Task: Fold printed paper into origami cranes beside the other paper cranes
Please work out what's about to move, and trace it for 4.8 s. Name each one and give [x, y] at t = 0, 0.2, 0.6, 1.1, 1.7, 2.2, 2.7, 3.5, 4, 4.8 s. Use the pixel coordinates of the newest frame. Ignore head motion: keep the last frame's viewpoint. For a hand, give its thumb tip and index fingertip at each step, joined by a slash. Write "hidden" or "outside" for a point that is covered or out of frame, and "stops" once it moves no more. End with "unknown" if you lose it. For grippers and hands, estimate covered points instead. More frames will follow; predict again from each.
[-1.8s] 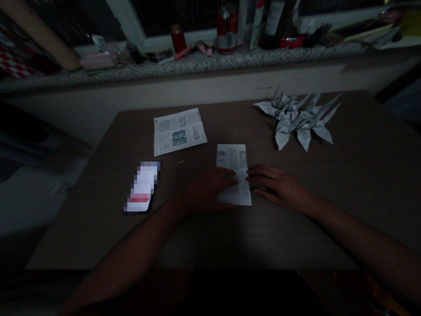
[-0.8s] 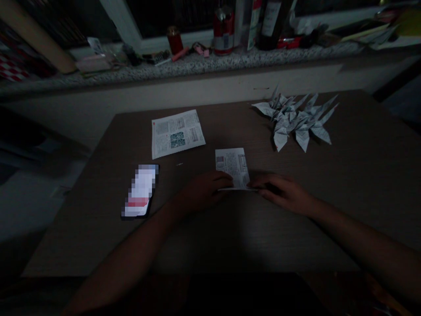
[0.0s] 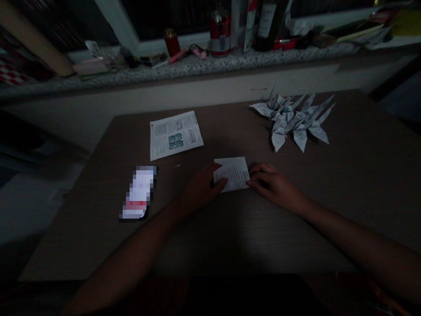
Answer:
folded printed paper sheet: [232, 174] [231, 174] [232, 175] [234, 182] [233, 187] [239, 190] [244, 196] [241, 195] [247, 198] [240, 187]
left hand: [226, 180]/[226, 169] [225, 180]/[224, 159] [227, 181]/[227, 163] [231, 186]/[228, 164] [226, 177]/[228, 169] [229, 178]/[231, 169] [237, 184]/[237, 182] [230, 177]/[228, 182] [233, 180]/[235, 175] [224, 172]/[225, 167]
right hand: [248, 183]/[249, 186] [248, 182]/[250, 185] [249, 183]/[243, 176] [247, 185]/[245, 184] [247, 187]/[245, 171] [245, 174]/[243, 174] [243, 175]/[245, 178] [243, 177]/[244, 180] [246, 179]/[246, 182] [254, 171]/[249, 174]

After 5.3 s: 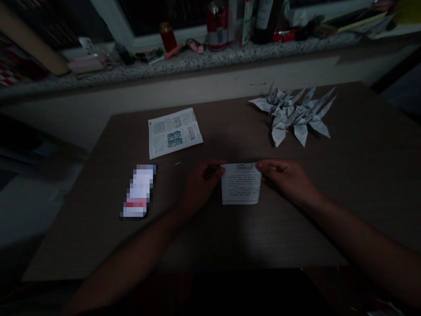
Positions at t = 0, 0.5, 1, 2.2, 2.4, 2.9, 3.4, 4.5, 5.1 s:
folded printed paper sheet: [241, 183] [241, 184] [241, 182] [235, 176] [233, 174] [233, 173] [230, 176] [233, 179] [235, 179]
left hand: [224, 169]/[225, 164] [224, 168]/[226, 165] [222, 167]/[223, 164] [216, 162]/[216, 158] [213, 161]/[214, 156] [214, 160]/[214, 156] [214, 163]/[216, 161] [231, 185]/[230, 165] [231, 185]/[232, 166]
right hand: [256, 165]/[250, 169] [255, 164]/[251, 172] [254, 166]/[251, 176] [251, 173]/[248, 181] [249, 178]/[247, 185] [247, 183]/[246, 186] [253, 173]/[242, 162] [235, 188]/[228, 165] [249, 184]/[241, 164]

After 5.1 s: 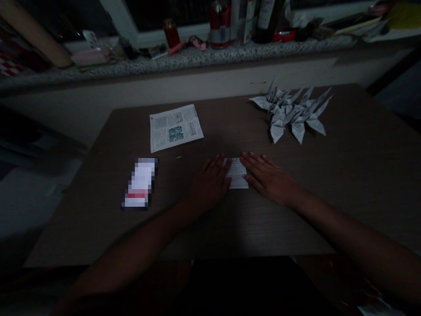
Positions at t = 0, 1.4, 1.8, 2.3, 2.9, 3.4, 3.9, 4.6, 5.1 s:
left hand: [230, 179]/[231, 161] [227, 179]/[231, 160] [226, 179]/[232, 160] [219, 178]/[220, 155] [211, 176]/[218, 159] [217, 173]/[216, 154] [217, 174]/[216, 158] [215, 171]/[215, 162] [218, 163]/[218, 164]
right hand: [246, 178]/[239, 159] [242, 184]/[240, 153] [241, 191]/[238, 155] [241, 191]/[237, 157] unknown

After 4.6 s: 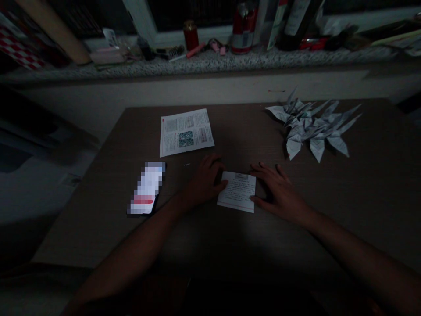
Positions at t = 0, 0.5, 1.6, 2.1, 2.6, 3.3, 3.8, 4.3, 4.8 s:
folded printed paper sheet: [237, 191] [245, 192] [246, 189] [246, 190] [247, 193] [244, 199] [241, 208] [242, 192] [240, 184]
left hand: [224, 182]/[225, 172] [229, 176]/[229, 176] [229, 175]/[230, 170] [226, 173]/[231, 170] [230, 175]/[233, 174] [222, 177]/[229, 173] [221, 176]/[228, 173] [232, 199]/[235, 190] [229, 199]/[238, 182]
right hand: [253, 196]/[250, 176] [260, 183]/[258, 175] [261, 180]/[262, 173] [262, 180]/[261, 168] [255, 187]/[252, 177] [260, 188]/[260, 184] [259, 198]/[256, 195] [261, 191]/[259, 190] [249, 209]/[243, 207]

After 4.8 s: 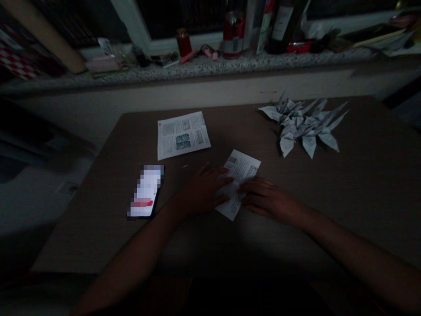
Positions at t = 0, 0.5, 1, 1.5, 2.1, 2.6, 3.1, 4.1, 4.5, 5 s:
left hand: [227, 198]/[235, 181] [216, 187]/[234, 182] [226, 197]/[236, 187] [228, 197]/[239, 188] [230, 198]/[239, 190] [230, 198]/[242, 188] [230, 198]/[241, 189] [228, 207]/[240, 199] [229, 207]/[242, 198] [229, 207]/[242, 194]
right hand: [247, 207]/[241, 205] [260, 200]/[249, 185] [265, 197]/[253, 188] [263, 184]/[257, 181] [244, 171]/[243, 167] stops

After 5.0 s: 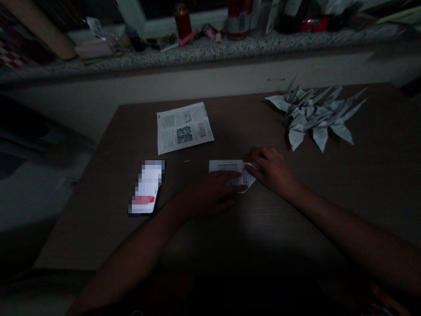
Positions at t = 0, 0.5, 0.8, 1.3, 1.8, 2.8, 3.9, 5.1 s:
left hand: [234, 203]/[247, 190] [234, 204]/[247, 191] [233, 206]/[246, 194] [234, 206]/[246, 194] [234, 206]/[246, 198] [234, 206]/[246, 195] [239, 204]/[250, 190] [242, 200]/[250, 187]
right hand: [248, 167]/[245, 162] [248, 167]/[245, 162] [247, 167]/[244, 162] [247, 166]/[245, 162] [247, 167]/[245, 162] [248, 166]/[244, 162] [247, 166]/[243, 162] [260, 199]/[250, 195]

